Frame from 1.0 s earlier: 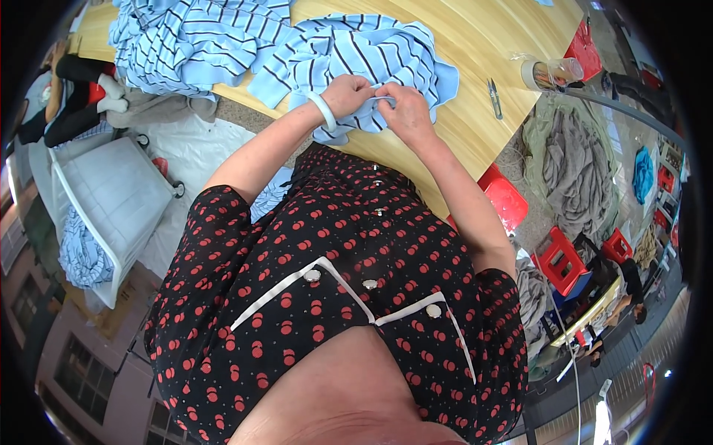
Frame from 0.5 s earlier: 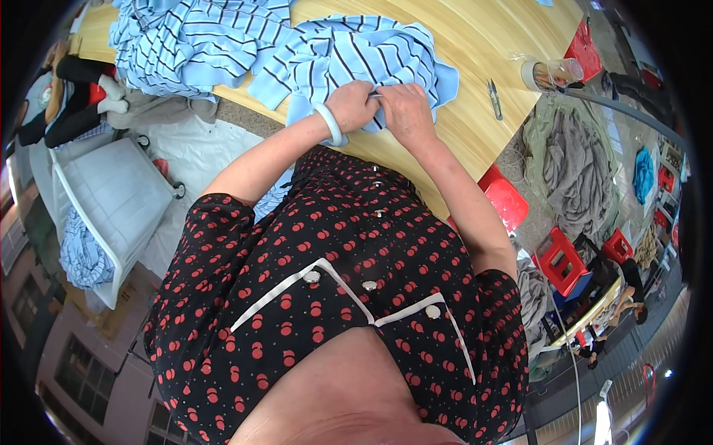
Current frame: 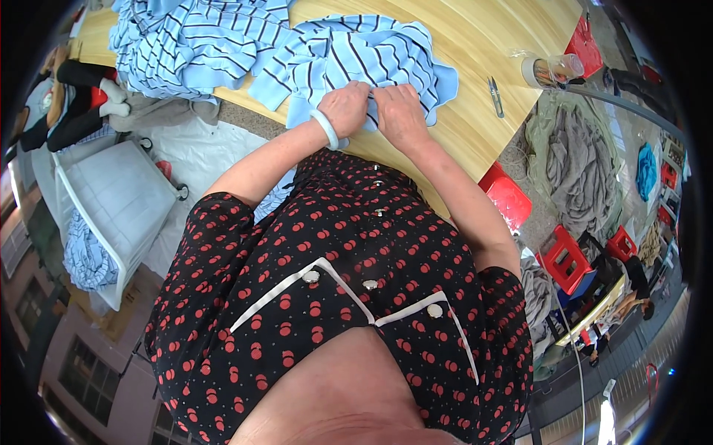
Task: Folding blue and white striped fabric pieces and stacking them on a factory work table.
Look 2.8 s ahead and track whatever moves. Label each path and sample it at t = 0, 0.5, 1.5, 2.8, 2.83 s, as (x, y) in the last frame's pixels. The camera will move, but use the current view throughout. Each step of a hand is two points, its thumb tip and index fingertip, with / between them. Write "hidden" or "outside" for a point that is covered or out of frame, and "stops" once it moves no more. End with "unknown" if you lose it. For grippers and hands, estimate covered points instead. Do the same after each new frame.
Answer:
left hand: (362, 100)/(359, 98) (359, 91)/(357, 90) (389, 86)/(385, 88) (390, 94)/(381, 88) (390, 95)/(382, 89)
right hand: (383, 103)/(380, 100) (380, 99)/(376, 94) (400, 99)/(391, 91) (396, 86)/(394, 86) (397, 87)/(395, 88)

